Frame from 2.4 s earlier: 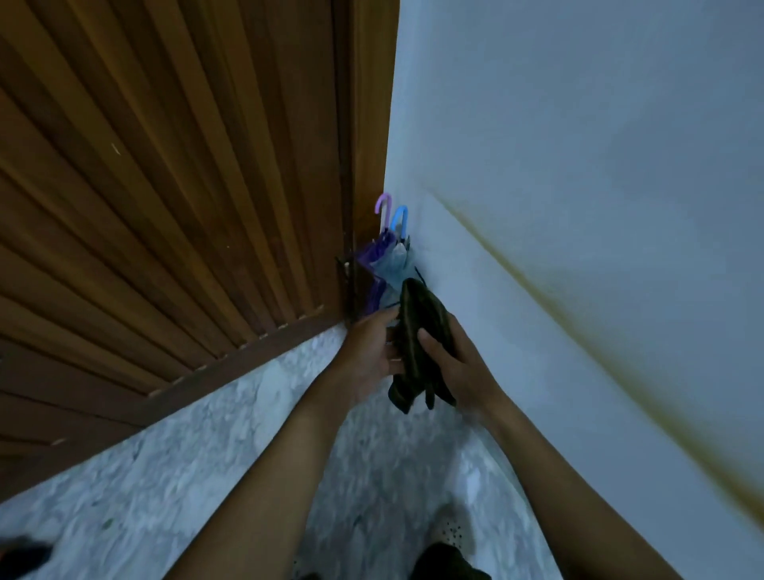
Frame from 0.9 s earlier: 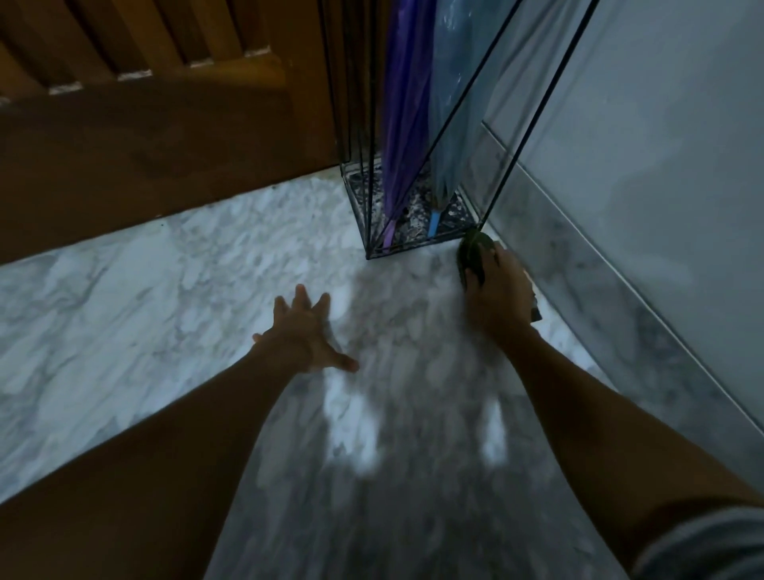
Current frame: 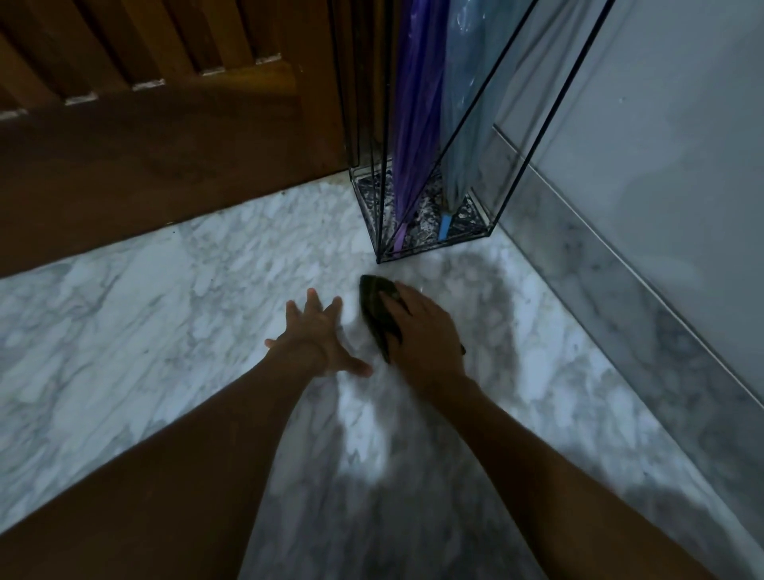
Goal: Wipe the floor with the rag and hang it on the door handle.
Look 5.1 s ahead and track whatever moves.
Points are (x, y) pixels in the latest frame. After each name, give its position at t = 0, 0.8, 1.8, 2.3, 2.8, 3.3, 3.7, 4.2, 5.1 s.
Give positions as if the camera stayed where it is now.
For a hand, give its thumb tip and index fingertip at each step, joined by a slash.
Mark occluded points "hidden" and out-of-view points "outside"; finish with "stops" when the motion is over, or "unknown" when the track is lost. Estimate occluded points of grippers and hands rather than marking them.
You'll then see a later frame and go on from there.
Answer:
green plaid rag: (381, 311) (352, 312) (313, 231) (311, 212) (276, 242) (330, 300) (476, 273) (447, 286) (238, 64)
left hand: (373, 373)/(338, 296) (359, 370)/(335, 294) (276, 331)/(254, 253) (276, 329)/(253, 249) (279, 328)/(255, 249) (295, 318)/(293, 266) (397, 350)/(368, 277) (399, 348)/(366, 284) (165, 11)/(206, 61)
right hand: (390, 329)/(390, 297) (363, 328)/(362, 298) (315, 258)/(321, 210) (313, 218)/(317, 190) (288, 250)/(276, 222) (343, 317)/(339, 281) (477, 298)/(481, 257) (445, 320)/(454, 277) outside

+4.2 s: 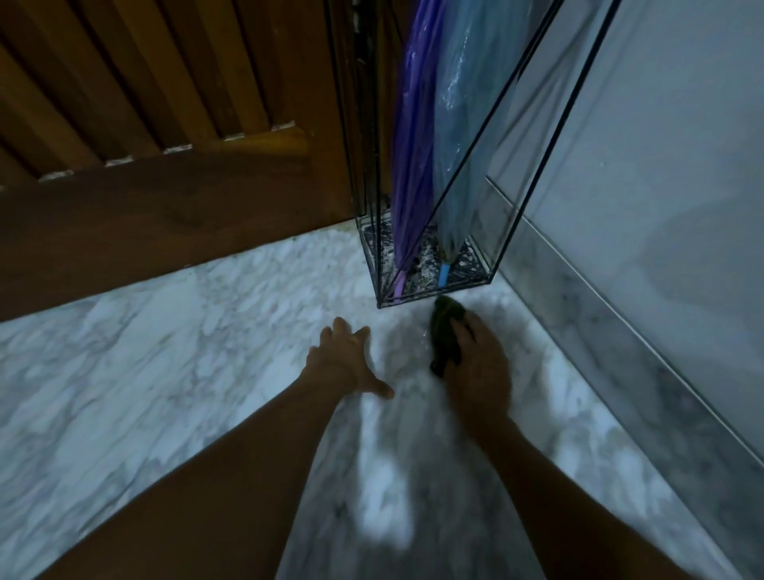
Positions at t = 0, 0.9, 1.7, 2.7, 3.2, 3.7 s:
green plaid rag: (446, 332) (217, 130) hidden hidden hidden hidden
left hand: (394, 395)/(366, 328) (179, 109)/(213, 143) unknown
right hand: (443, 367)/(453, 324) (276, 64)/(247, 48) unknown

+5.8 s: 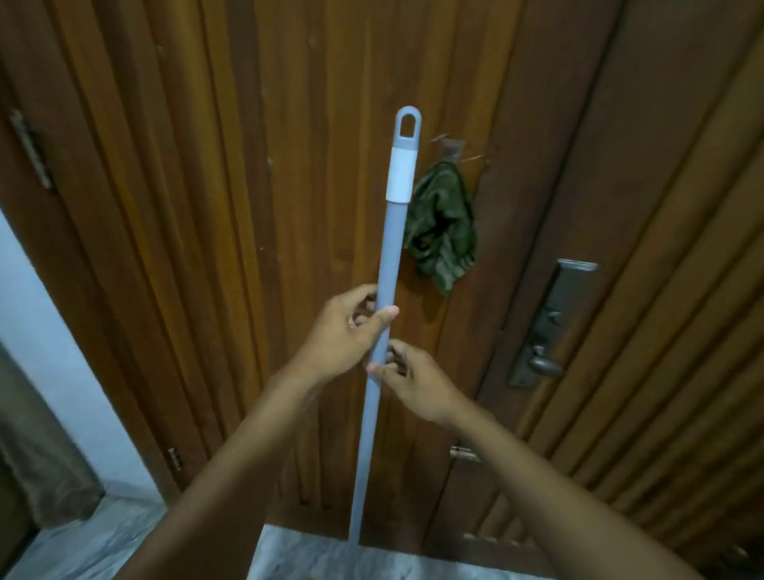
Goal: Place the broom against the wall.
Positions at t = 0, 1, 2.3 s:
broom with gray handle: (377, 356) outside hidden
left hand: (393, 308)/(391, 307) outside unknown
right hand: (368, 365)/(368, 359) outside unknown

